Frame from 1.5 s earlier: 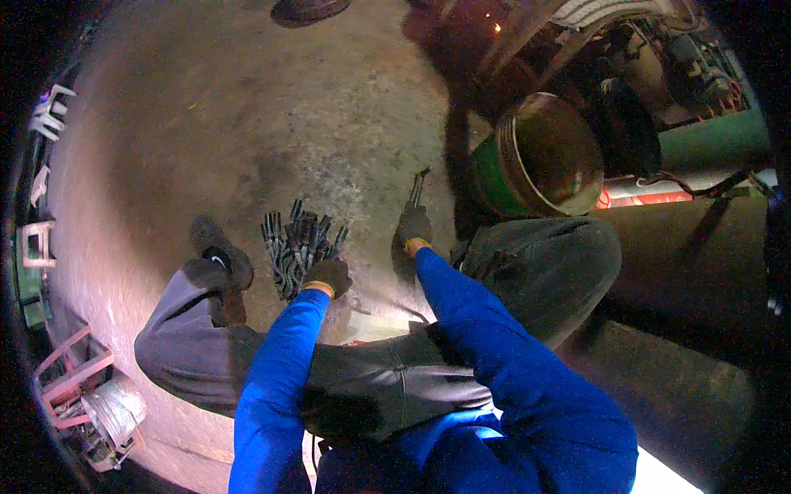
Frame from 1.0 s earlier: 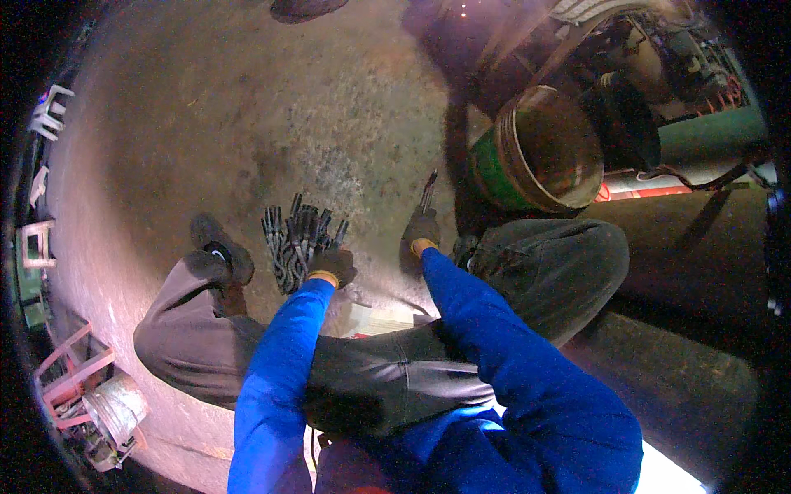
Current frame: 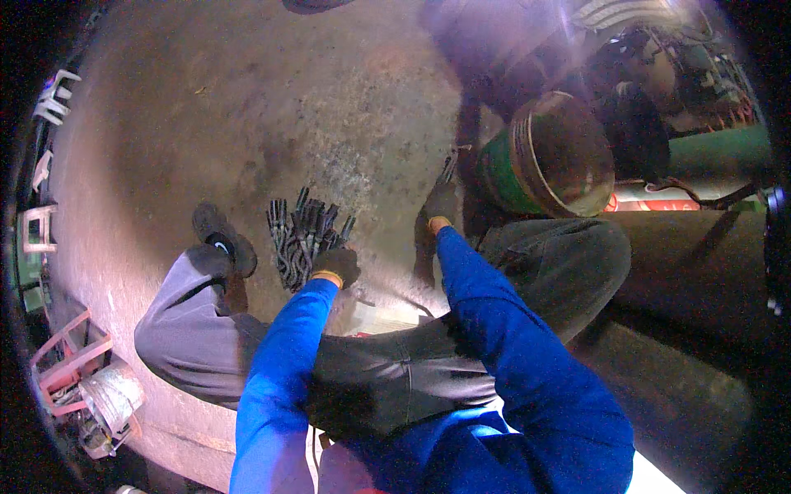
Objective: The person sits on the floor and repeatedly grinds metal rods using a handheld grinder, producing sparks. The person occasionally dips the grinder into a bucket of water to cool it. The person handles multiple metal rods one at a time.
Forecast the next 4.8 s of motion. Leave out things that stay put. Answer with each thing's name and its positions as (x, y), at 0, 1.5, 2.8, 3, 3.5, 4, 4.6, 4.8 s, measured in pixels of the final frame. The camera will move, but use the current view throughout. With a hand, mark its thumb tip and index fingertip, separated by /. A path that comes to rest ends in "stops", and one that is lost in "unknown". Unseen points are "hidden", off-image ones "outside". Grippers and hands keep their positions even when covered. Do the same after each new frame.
chipping hammer: (449, 169) (420, 137) (399, 228) (397, 226) (397, 220) (399, 227) (400, 228) (412, 212)
left hand: (354, 269)/(350, 263) (366, 282)/(360, 277) (382, 283)/(379, 276) stops
right hand: (431, 191)/(437, 195) (411, 148)/(420, 153) (415, 243)/(418, 233) (414, 242)/(416, 233) (414, 238)/(417, 232) (418, 240)/(421, 232) (417, 241)/(423, 235) (423, 233)/(429, 226)

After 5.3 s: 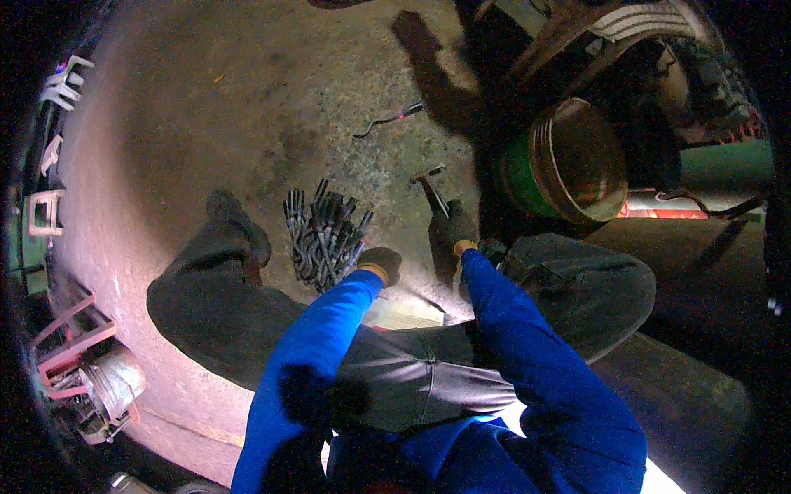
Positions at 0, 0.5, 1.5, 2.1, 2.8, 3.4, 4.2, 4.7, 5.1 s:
chipping hammer: (438, 195) (431, 193) (426, 189) (431, 198) (379, 175) (402, 176) (397, 152) (397, 153) (403, 162)
bent metal rod: (389, 119) (389, 119) (373, 128) (351, 163) (347, 163) (376, 160) (360, 160) (363, 161) (374, 164)
left hand: (396, 275)/(391, 267) (364, 163)/(359, 161) (364, 141)/(356, 136) (339, 163)/(332, 164) (334, 160)/(327, 163) (355, 150)/(342, 153) (348, 151)/(333, 152) (356, 161)/(342, 153) (360, 171)/(344, 160)
right hand: (440, 217)/(451, 211) (430, 209)/(439, 214) (422, 209)/(434, 203) (423, 205)/(420, 216) (378, 194)/(390, 188) (389, 193)/(397, 191) (383, 179)/(396, 178) (389, 179)/(397, 174) (391, 182)/(402, 180)

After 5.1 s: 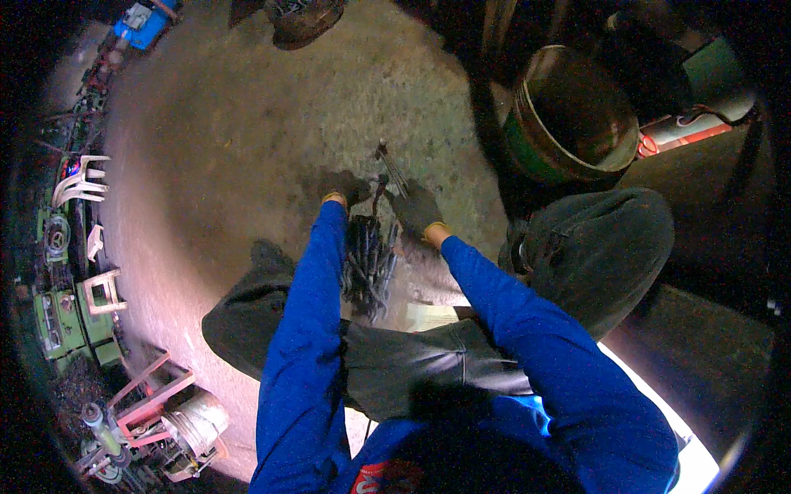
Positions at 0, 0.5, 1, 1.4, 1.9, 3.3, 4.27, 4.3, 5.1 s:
chipping hammer: (393, 172) (388, 171) (377, 174) (383, 184) (382, 184) (380, 181) (384, 179) (387, 179) (378, 177)
bent metal rod: (372, 180) (363, 182) (357, 183) (358, 182) (359, 188) (359, 183) (356, 192) stops
left hand: (362, 191)/(345, 186) (361, 195)/(346, 191) (348, 179)/(343, 187) (349, 185)/(339, 185) (347, 189)/(341, 188) (350, 184)/(343, 183) (342, 194)/(337, 192) stops
right hand: (386, 196)/(400, 189) (384, 197)/(398, 185) (375, 201)/(389, 192) (382, 205)/(394, 196) stops

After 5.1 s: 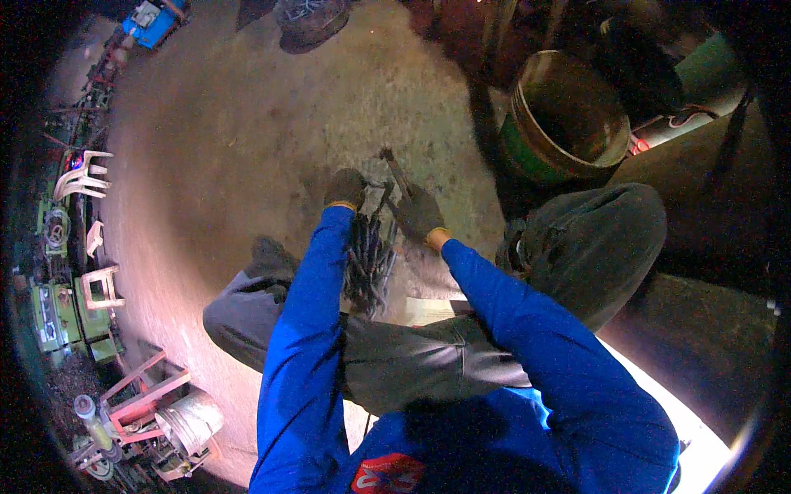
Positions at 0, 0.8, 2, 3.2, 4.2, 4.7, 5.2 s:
chipping hammer: (397, 174) (403, 187) (399, 195) (398, 196) (402, 176) (404, 180) (409, 189)
left hand: (361, 184)/(358, 181) (355, 188)/(358, 182) (359, 187)/(363, 184) (366, 189)/(363, 186) (369, 183)/(370, 182) (371, 190)/(372, 188) (373, 191)/(372, 189)

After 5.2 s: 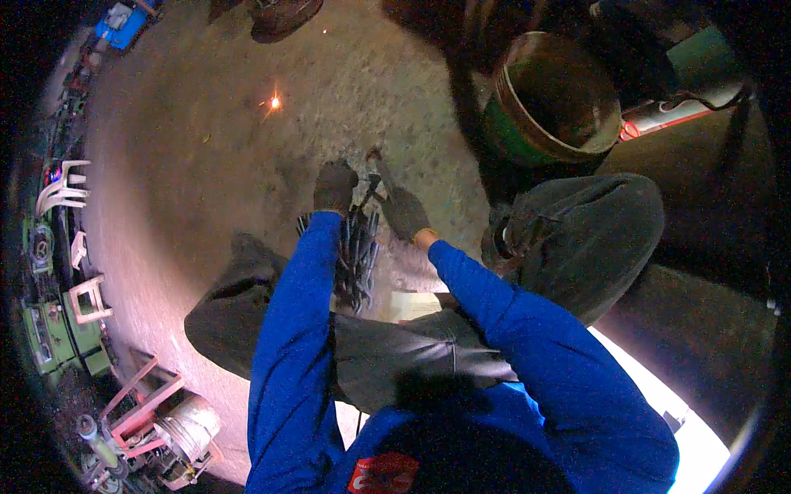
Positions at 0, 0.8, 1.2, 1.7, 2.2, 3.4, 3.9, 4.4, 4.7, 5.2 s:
chipping hammer: (384, 175) (387, 156) (392, 175) (382, 183) (397, 187) (385, 156) (388, 163) (376, 139) (392, 191) (378, 180)
right hand: (379, 198)/(389, 198) (379, 190)/(386, 188) (387, 207)/(395, 203) (381, 208)/(387, 207) (391, 211)/(395, 201) (375, 188)/(385, 184) (378, 192)/(388, 188) (370, 172)/(378, 175) (384, 211)/(392, 204) (377, 199)/(384, 198)

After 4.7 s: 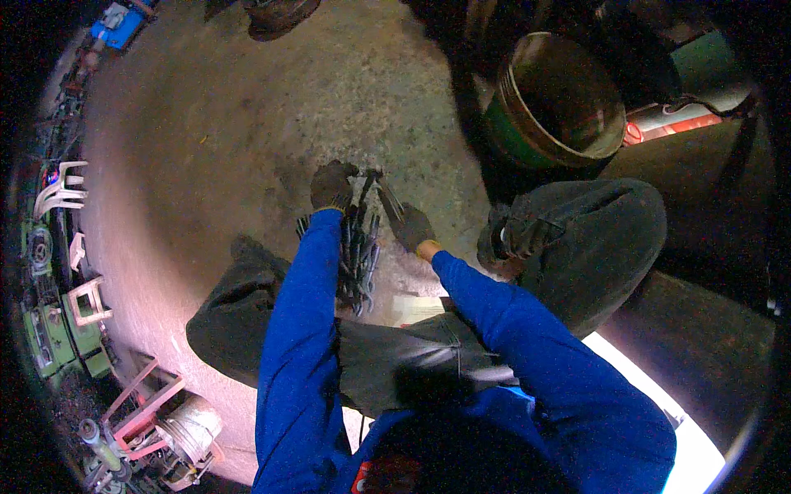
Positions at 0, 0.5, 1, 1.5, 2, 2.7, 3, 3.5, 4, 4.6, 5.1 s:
chipping hammer: (389, 198) (375, 187) (369, 157) (377, 135) (373, 165) (374, 139) (381, 204) (385, 190) (382, 187) (376, 188) (380, 170)
bent metal rod: (360, 174) (353, 181) (350, 184) (354, 185) (355, 183) (358, 185) (358, 190) (369, 184) (366, 186) (362, 190) (365, 182)
left hand: (338, 181)/(348, 175) (338, 185)/(343, 183) (334, 186)/(332, 188) (338, 184)/(336, 186) (345, 188)/(342, 187) (345, 184)/(344, 183) (347, 188)/(344, 189) stops
right hand: (382, 217)/(389, 210) (374, 206)/(381, 204) (365, 192)/(370, 195) (368, 180)/(374, 180) (369, 191)/(380, 194) (366, 174)/(375, 176) (376, 209)/(385, 211) (381, 205)/(391, 206) (382, 212)/(391, 207) (377, 214)/(384, 210) (375, 195)/(384, 193)

